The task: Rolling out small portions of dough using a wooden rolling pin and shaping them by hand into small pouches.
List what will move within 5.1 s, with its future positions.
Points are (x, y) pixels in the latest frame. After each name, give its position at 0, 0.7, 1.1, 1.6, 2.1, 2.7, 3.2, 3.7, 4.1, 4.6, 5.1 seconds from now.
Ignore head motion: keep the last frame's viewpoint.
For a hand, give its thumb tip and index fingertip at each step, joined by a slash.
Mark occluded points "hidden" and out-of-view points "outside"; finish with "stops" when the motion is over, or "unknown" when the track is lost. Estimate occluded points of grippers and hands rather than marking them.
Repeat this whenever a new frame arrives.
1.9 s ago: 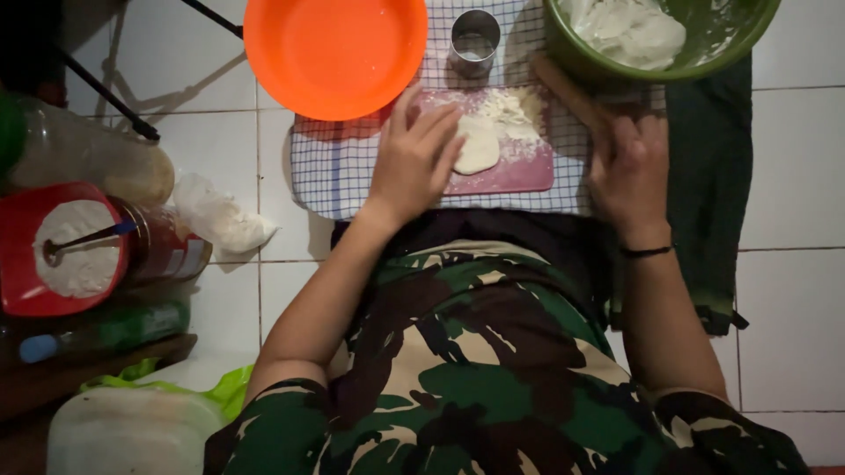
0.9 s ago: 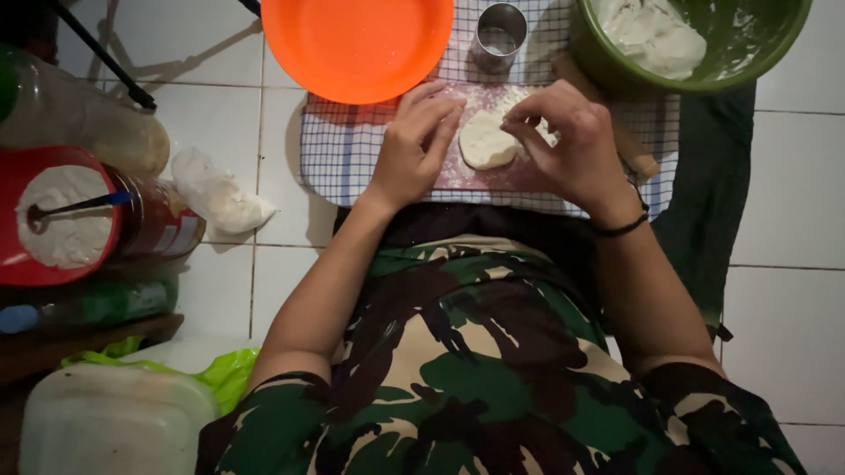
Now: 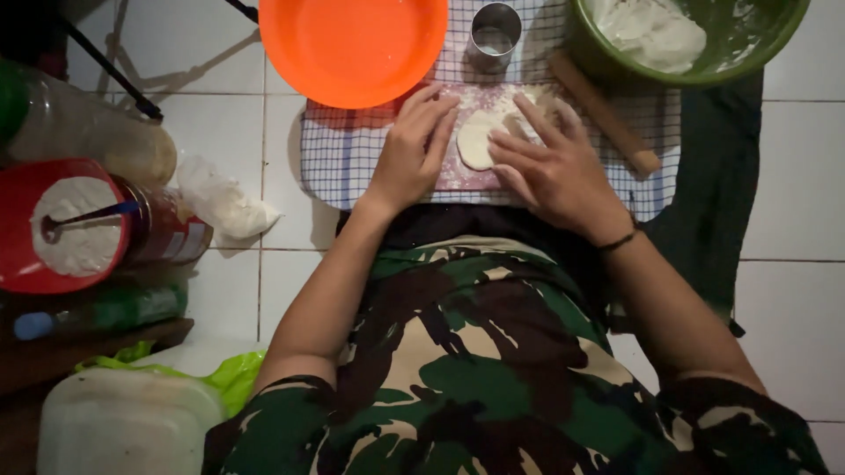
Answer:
wooden rolling pin: (603, 113) (603, 113) (588, 108) (490, 147) (487, 129) (485, 119) (482, 140) (479, 154) (483, 164) (482, 166) (476, 181)
left hand: (453, 123)/(457, 102) (456, 128)/(461, 109) (461, 128)/(461, 108) (464, 153)/(467, 136) (465, 121)/(456, 119) (471, 91)/(458, 97) (460, 142)/(454, 134) (467, 158)/(457, 145) (462, 165)/(458, 169) (441, 122)/(446, 92) (444, 139)/(444, 125)
right hand: (496, 168)/(491, 146) (569, 143)/(571, 139) (591, 139)/(613, 125) (517, 161)/(510, 141) (510, 139)/(502, 127) (511, 109)/(511, 111) (503, 152)/(498, 142) (497, 151)/(499, 157) (500, 162)/(503, 173) (516, 177)/(498, 156) (491, 189)/(486, 176)

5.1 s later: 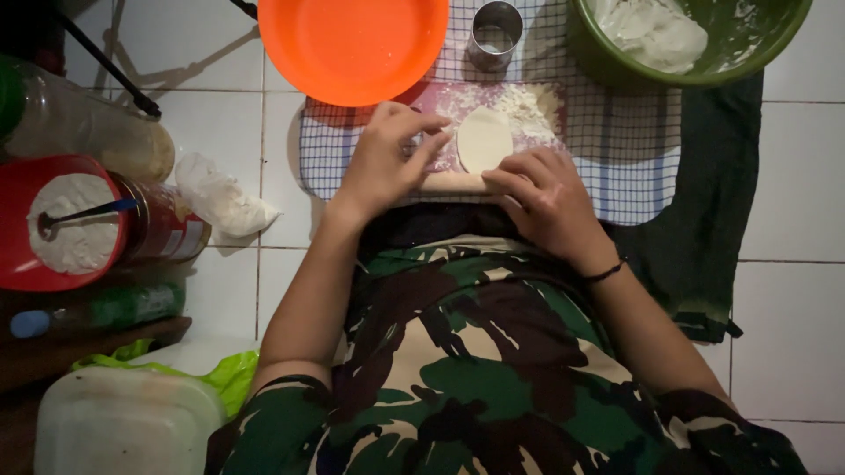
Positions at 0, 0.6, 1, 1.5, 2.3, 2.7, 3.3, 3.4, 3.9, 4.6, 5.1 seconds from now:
wooden rolling pin: (478, 183) (573, 97) (575, 93) (577, 94) (574, 89) (539, 110) (481, 145) (481, 140) (482, 118) (481, 128) (481, 153)
small flattened dough piece: (485, 140) (489, 149) (492, 149) (490, 159) (488, 134) (483, 140) stops
left hand: (445, 140)/(445, 126) (489, 135)/(489, 96) (488, 136)/(491, 113) (482, 143)/(491, 135) (482, 126)/(477, 93) (466, 136)/(467, 112) (467, 156)/(468, 138) (464, 147)/(468, 132) (469, 116)/(468, 109) (468, 136)/(465, 135) (463, 153)/(462, 160)
right hand: (493, 191)/(487, 178) (584, 127)/(590, 103) (586, 124)/(590, 102) (590, 126)/(592, 100) (581, 122)/(588, 95) (547, 142)/(559, 111) (499, 157)/(491, 138) (500, 151)/(496, 140) (499, 130)/(490, 113) (498, 152)/(489, 120) (498, 156)/(488, 153)

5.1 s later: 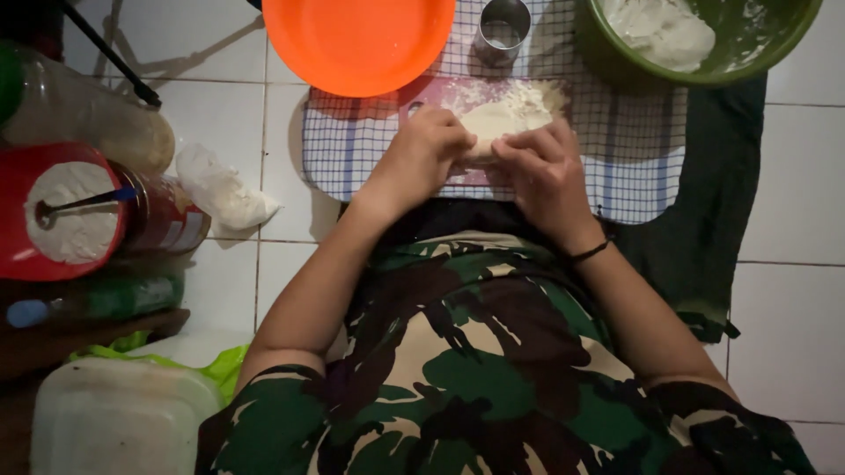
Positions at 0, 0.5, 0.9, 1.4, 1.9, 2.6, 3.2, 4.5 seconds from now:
wooden rolling pin: (485, 149) (489, 166) (526, 119) (599, 98) (527, 126) (496, 127) (506, 107) (594, 108)
left hand: (466, 149)/(466, 157) (464, 177)/(464, 182) (430, 85)/(439, 68) (483, 111)/(487, 89) (477, 112)/(482, 89) (489, 126)/(485, 120) (492, 107)/(491, 100) (415, 102)/(398, 87)
right hand: (501, 153)/(492, 149) (499, 171)/(497, 166) (555, 151)/(554, 120) (608, 138)/(621, 103) (546, 150)/(535, 124) (498, 150)/(503, 134) (517, 114)/(514, 108) (606, 142)/(612, 123)

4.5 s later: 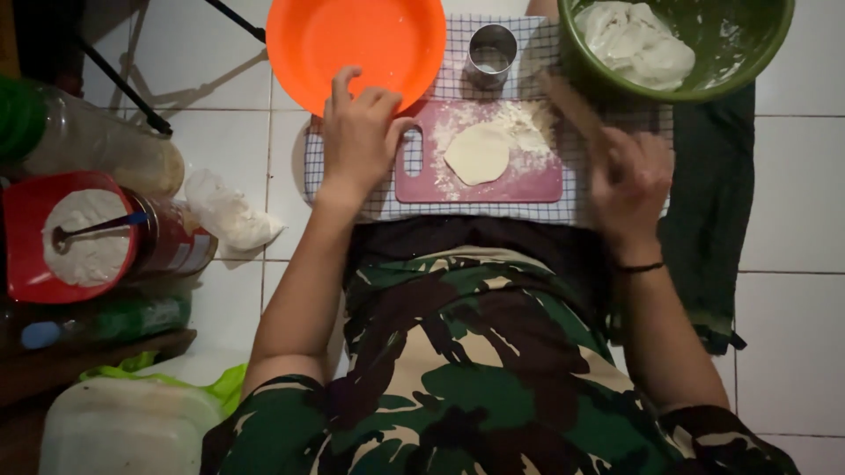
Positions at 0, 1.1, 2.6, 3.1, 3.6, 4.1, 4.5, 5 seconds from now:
wooden rolling pin: (584, 121) (617, 130) stops
small flattened dough piece: (478, 154) (478, 154) (478, 154) (485, 155) (489, 155) (492, 160) (501, 139) (492, 119)
left hand: (414, 118)/(398, 105) (393, 129)/(406, 107) (402, 130)/(409, 109) (460, 139)/(466, 111) (489, 158)/(494, 108) (486, 155)/(495, 143) (492, 141)/(498, 109) (481, 112)/(485, 103)
right hand: (601, 153)/(605, 134) (421, 207)/(415, 188) (420, 197)/(411, 178) (499, 145)/(502, 117) (498, 144)/(498, 132) (512, 151)/(503, 136) (519, 141)/(515, 124) (509, 131)/(505, 103)

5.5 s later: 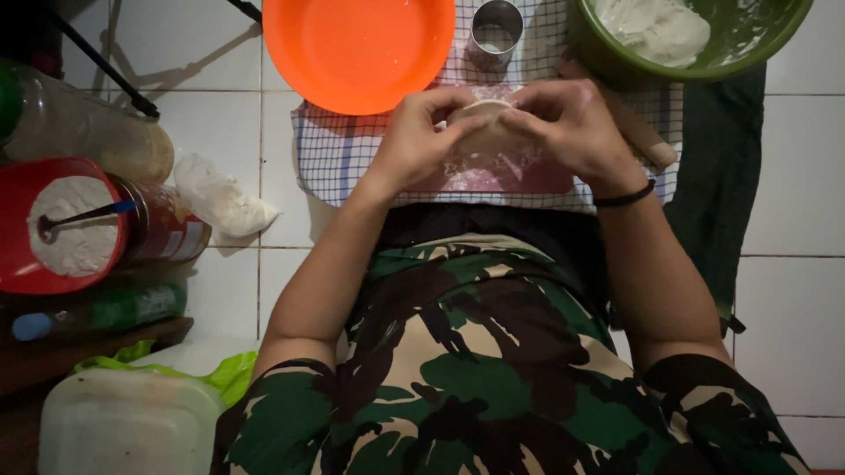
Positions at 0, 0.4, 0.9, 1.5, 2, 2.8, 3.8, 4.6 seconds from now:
round metal dough cutter: (495, 33) (495, 33) (495, 33) (481, 115) (480, 124) (486, 124) (488, 121) (493, 129)
left hand: (486, 125)/(487, 111) (478, 130)/(475, 118) (460, 124)/(465, 100) (449, 129)/(455, 120) (453, 128)/(458, 117) (478, 105)/(476, 97) (472, 107)/(473, 114) (458, 150)/(460, 138)
right hand: (506, 123)/(504, 115) (506, 123)/(504, 109) (481, 64)/outside (499, 135)/(473, 89) (497, 142)/(472, 100) (510, 105)/(512, 91) (507, 104)/(514, 98) (527, 142)/(470, 132)

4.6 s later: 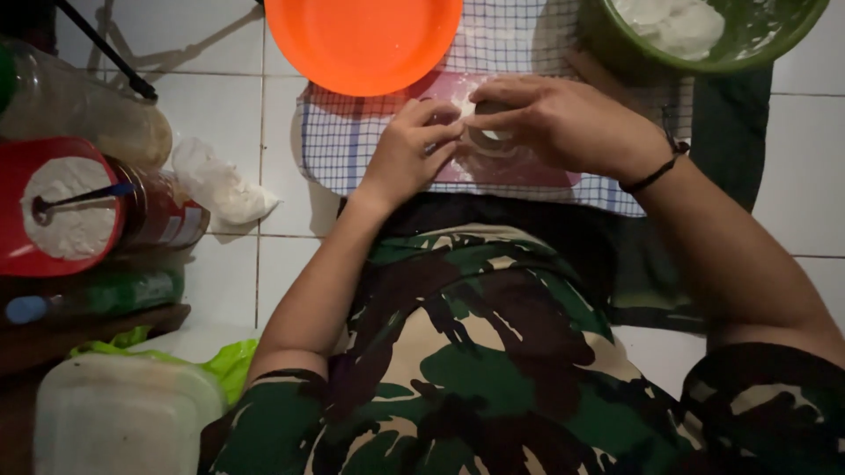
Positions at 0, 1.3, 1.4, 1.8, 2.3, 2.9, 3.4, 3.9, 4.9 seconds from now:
round metal dough cutter: (496, 124) (493, 119) (492, 113) (491, 36) (497, 16) stops
dough trimming scrap: hidden hidden hidden hidden hidden hidden hidden (513, 130) (537, 94)
left hand: (461, 144)/(463, 132) (457, 142)/(461, 130) (459, 145)/(462, 131) (466, 150)/(461, 135) (464, 152)/(462, 134) (443, 148)/(457, 128) (445, 142)/(452, 125) (455, 137)/(453, 121) (519, 110)/(528, 86)
right hand: (532, 137)/(473, 126) (512, 139)/(468, 116) (508, 131)/(477, 103) (478, 27)/outside (480, 49)/(474, 30) (481, 135)/(474, 123) (494, 128)/(473, 118) (536, 114)/(528, 100) (553, 84)/(547, 74)

